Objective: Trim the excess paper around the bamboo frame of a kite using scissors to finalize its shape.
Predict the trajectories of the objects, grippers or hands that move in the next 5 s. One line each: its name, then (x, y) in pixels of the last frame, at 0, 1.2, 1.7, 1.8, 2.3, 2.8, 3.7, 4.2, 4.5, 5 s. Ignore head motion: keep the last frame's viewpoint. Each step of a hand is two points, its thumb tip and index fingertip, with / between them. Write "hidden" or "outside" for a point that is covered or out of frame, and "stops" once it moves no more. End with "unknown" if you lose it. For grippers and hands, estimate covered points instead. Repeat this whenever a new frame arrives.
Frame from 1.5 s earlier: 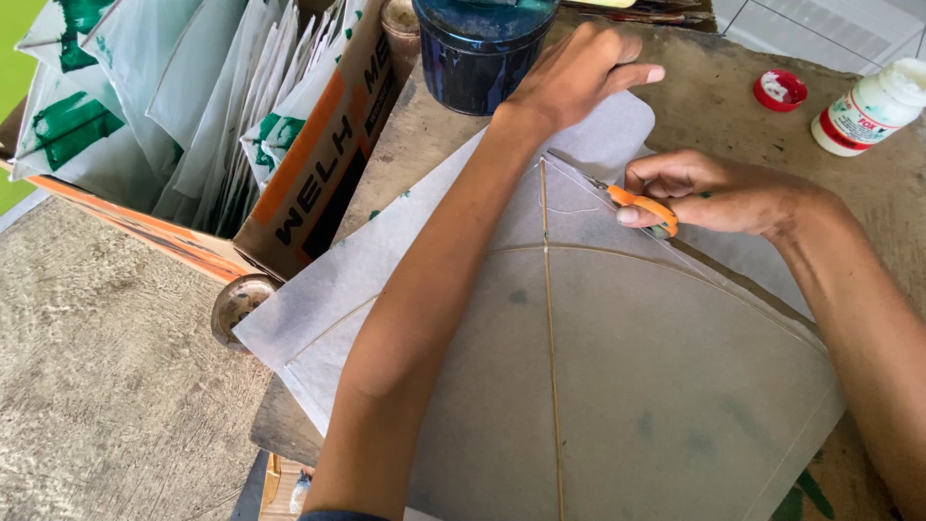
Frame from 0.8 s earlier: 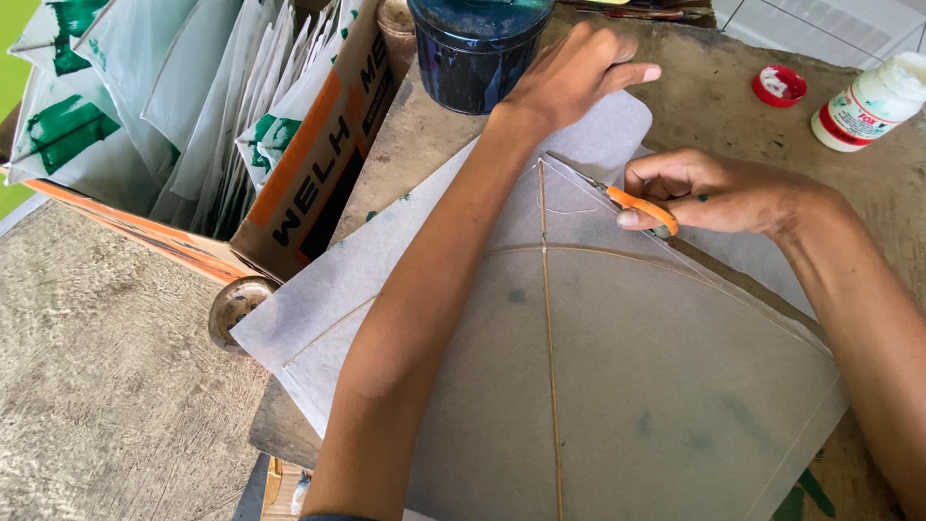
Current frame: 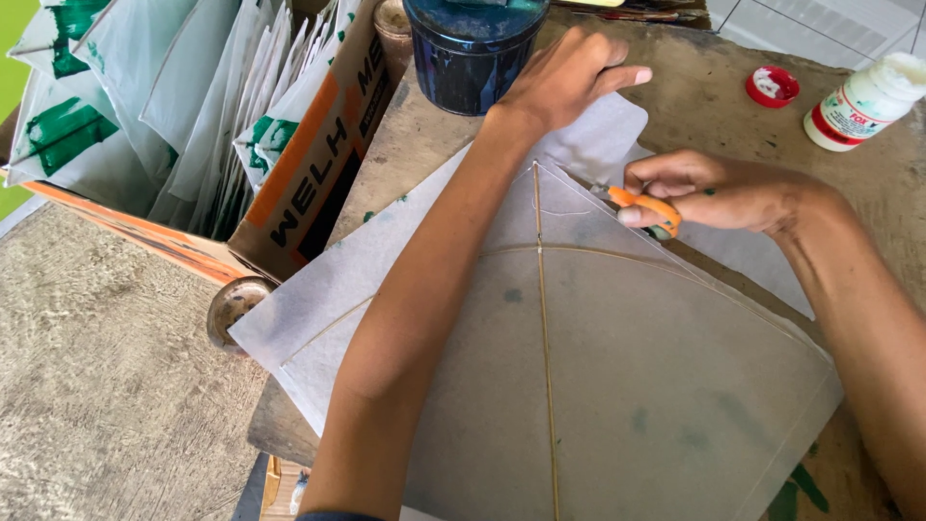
orange-handled scissors: (627, 200) (737, 257) (797, 275) (804, 262) (702, 244) (699, 260) (671, 261) (639, 233) (635, 226) (632, 226)
white paper kite with bamboo frame: (548, 362) (544, 432) (595, 464) (596, 463) (591, 422) (592, 403) (594, 399) (594, 392) stops
left hand: (651, 73)/(587, 77) (623, 270)/(619, 269) (673, 314)/(665, 312) (672, 315)/(659, 314) (595, 147)/(605, 121) (664, 185)/(665, 136) (674, 152)/(656, 137) (682, 159)/(662, 141) (686, 162)/(665, 150) (684, 162)/(665, 150)
right hand: (618, 217)/(660, 218) (720, 299)/(716, 256) (771, 312)/(769, 282) (774, 292)/(776, 272) (683, 270)/(685, 263) (684, 288)/(694, 289) (664, 288)/(696, 297) (625, 256)/(646, 265) (623, 249)/(655, 247) (618, 247)/(648, 249)

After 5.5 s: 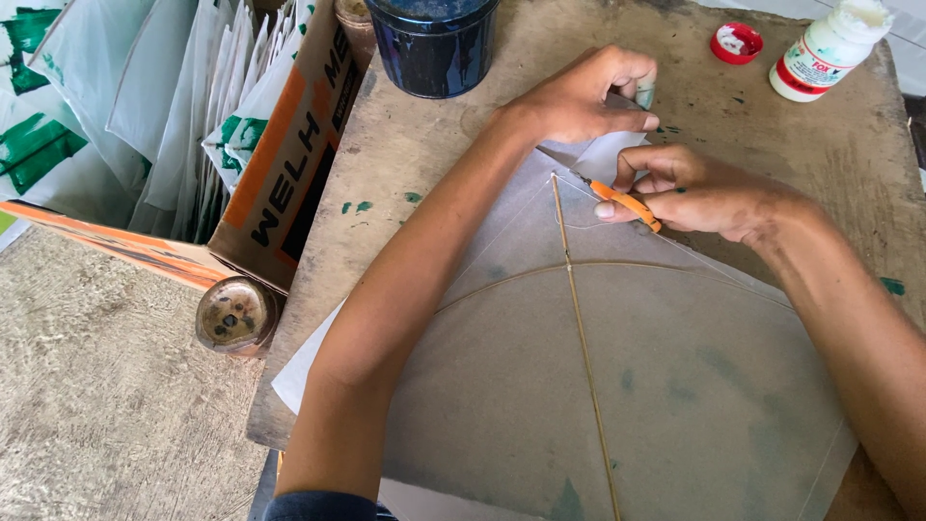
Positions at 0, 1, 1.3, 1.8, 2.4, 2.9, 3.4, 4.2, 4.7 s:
orange-handled scissors: (609, 194) (606, 196) (607, 196) (608, 196) (607, 187) (591, 177) (585, 176) (575, 164) (805, 196)
white paper kite with bamboo frame: (586, 359) (586, 360) (587, 361) (587, 360) (589, 360) (588, 360) (588, 364) (593, 364) (602, 393)
white paper offcut: hidden hidden hidden hidden hidden hidden hidden (661, 104) (714, 104)
left hand: (657, 124)/(635, 114) (657, 124)/(636, 112) (657, 123)/(633, 111) (656, 122)/(632, 111) (659, 117)/(632, 107) (661, 108)/(631, 97) (661, 97)/(634, 91) (673, 58)/(641, 53) (660, 120)/(664, 89)
right hand: (598, 217)/(626, 214) (601, 222)/(635, 215) (602, 224)/(639, 217) (604, 226)/(633, 219) (597, 209)/(631, 204) (576, 197)/(612, 189) (572, 197)/(609, 191) (561, 186)/(600, 176) (780, 231)/(770, 199)

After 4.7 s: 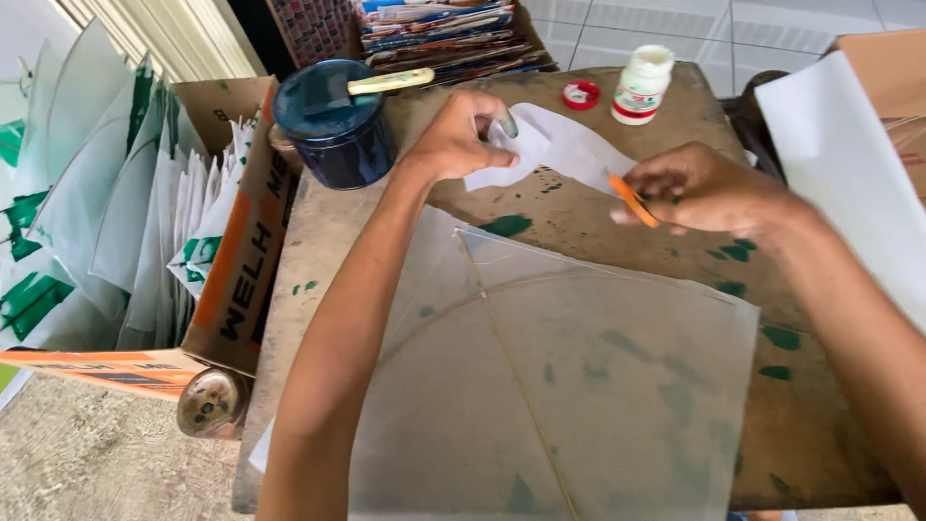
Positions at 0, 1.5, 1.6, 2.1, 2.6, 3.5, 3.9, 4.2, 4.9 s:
orange-handled scissors: (627, 194) (873, 160) (869, 169) (869, 168) (867, 163) (866, 155) (878, 152) (905, 144) (879, 138)
white paper offcut: (550, 145) (791, 178) (795, 182) (816, 168) (796, 159) (813, 167) (824, 161) (795, 159) (804, 158)
left hand: (517, 164)/(511, 142) (791, 142)/(787, 146) (790, 147)/(794, 143) (798, 151)/(812, 145) (797, 153)/(801, 141) (829, 158)/(799, 149) (821, 150)/(810, 144) (788, 146)/(776, 141) (813, 151)/(804, 123)
right hand: (616, 224)/(609, 202) (828, 190)/(819, 166) (824, 196)/(816, 176) (832, 201)/(821, 163) (836, 194)/(823, 151) (842, 178)/(820, 168) (859, 169)/(823, 168) (901, 154)/(845, 148) (854, 149)/(827, 150)

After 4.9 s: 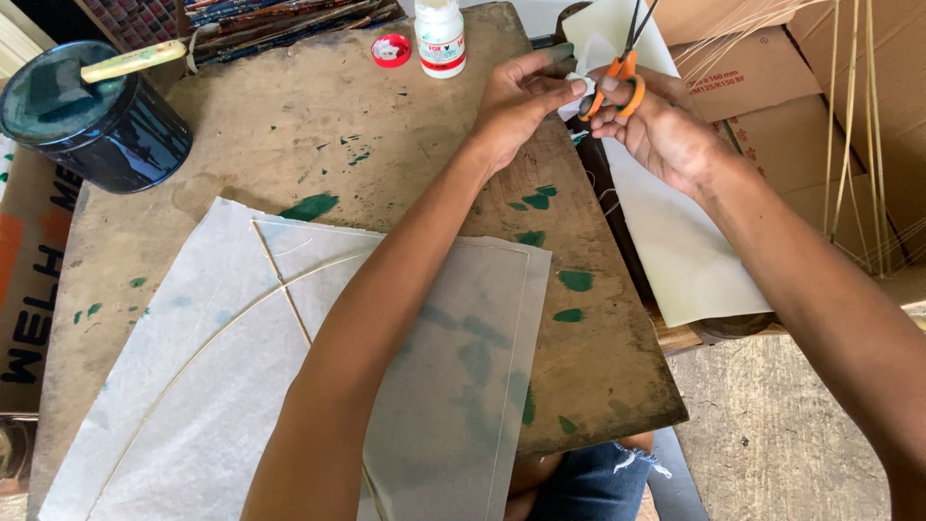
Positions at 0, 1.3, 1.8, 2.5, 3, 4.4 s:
orange-handled scissors: (624, 67) (616, 84) (612, 95) (614, 97) (508, 104) (245, 160)
white paper kite with bamboo frame: (323, 373) (323, 373) (323, 373) (323, 373) (323, 373) (342, 385)
white paper offcut: (576, 95) (575, 127) (579, 143) (586, 143) hidden (566, 124)
left hand: (586, 87)/(580, 59) (582, 113)/(586, 117) (576, 136)/(575, 145) (571, 125)/(574, 137) (472, 130)/(472, 144) (169, 195)/(176, 222)
right hand: (602, 82)/(589, 85) (598, 124)/(596, 103) (600, 130)/(607, 113) (601, 125)/(595, 132) (502, 125)/(491, 129) (227, 187)/(248, 185)

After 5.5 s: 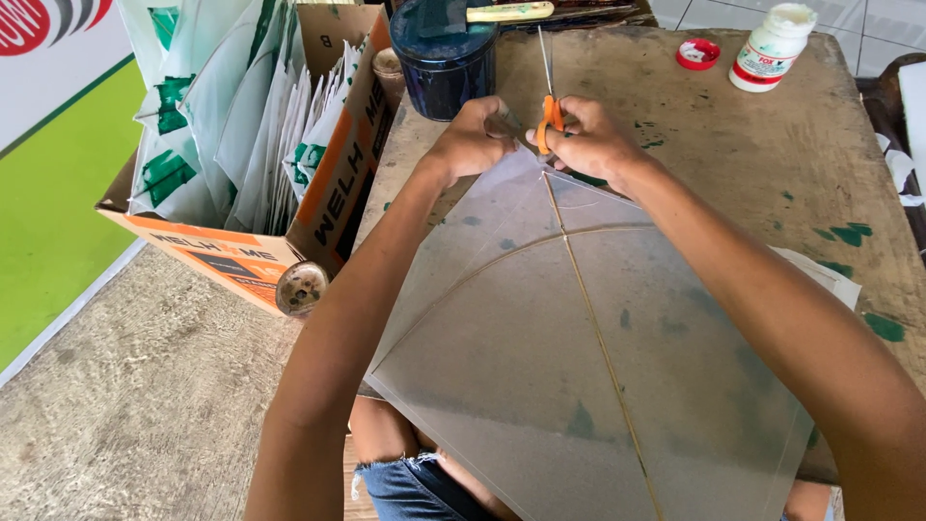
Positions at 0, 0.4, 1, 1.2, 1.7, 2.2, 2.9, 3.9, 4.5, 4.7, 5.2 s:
orange-handled scissors: (550, 107) (563, 95) (678, 81) (722, 87) (781, 109) (796, 139) (783, 196) (772, 206) (780, 190) (779, 190) (805, 189)
white paper kite with bamboo frame: (596, 333) (600, 328) (624, 322) (603, 305) (601, 272) (586, 288) (552, 278) (552, 254) (544, 251) stops
left hand: (515, 145)/(520, 134) (546, 138)/(537, 112) (593, 157)/(588, 130) (612, 136)/(611, 117) (672, 117)/(692, 114) (660, 131)/(686, 129) (653, 130)/(669, 150) (658, 118)/(671, 121) (658, 137)/(667, 140) (657, 141)/(662, 143) (731, 177)/(719, 176)
right hand: (528, 132)/(539, 131) (535, 134)/(550, 108) (645, 118)/(664, 101) (688, 123)/(702, 108) (740, 152)/(759, 123) (763, 187)/(772, 143) (755, 253)/(767, 209) (747, 251)/(747, 205) (750, 228)/(759, 192) (752, 231)/(761, 193) (774, 228)/(788, 191)

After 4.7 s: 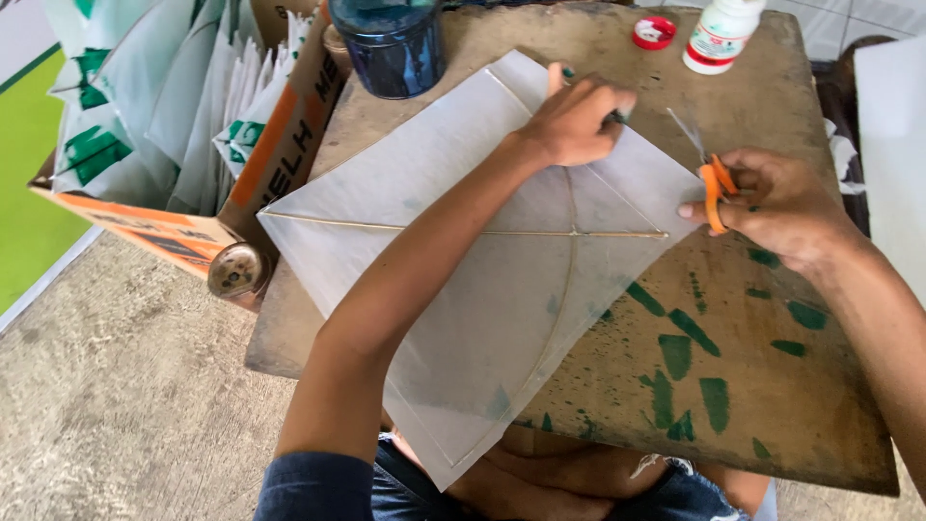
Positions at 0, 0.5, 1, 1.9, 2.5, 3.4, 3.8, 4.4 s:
orange-handled scissors: (710, 175) (735, 174) (757, 173) (751, 197) (759, 245) (733, 232) (715, 222) (713, 219)
left hand: (598, 122)/(601, 125) (665, 161)/(656, 160) (683, 183)/(673, 174) (686, 174)/(675, 168) (687, 170)/(666, 169) (697, 159)/(671, 154) (699, 159)/(663, 149) (696, 157)/(662, 151)
right hand: (683, 216)/(696, 178) (703, 213)/(721, 175) (718, 194)/(733, 182) (730, 218)/(733, 231) (751, 273)/(760, 289) (727, 261)/(734, 278) (709, 251)/(732, 268) (705, 244)/(749, 256)

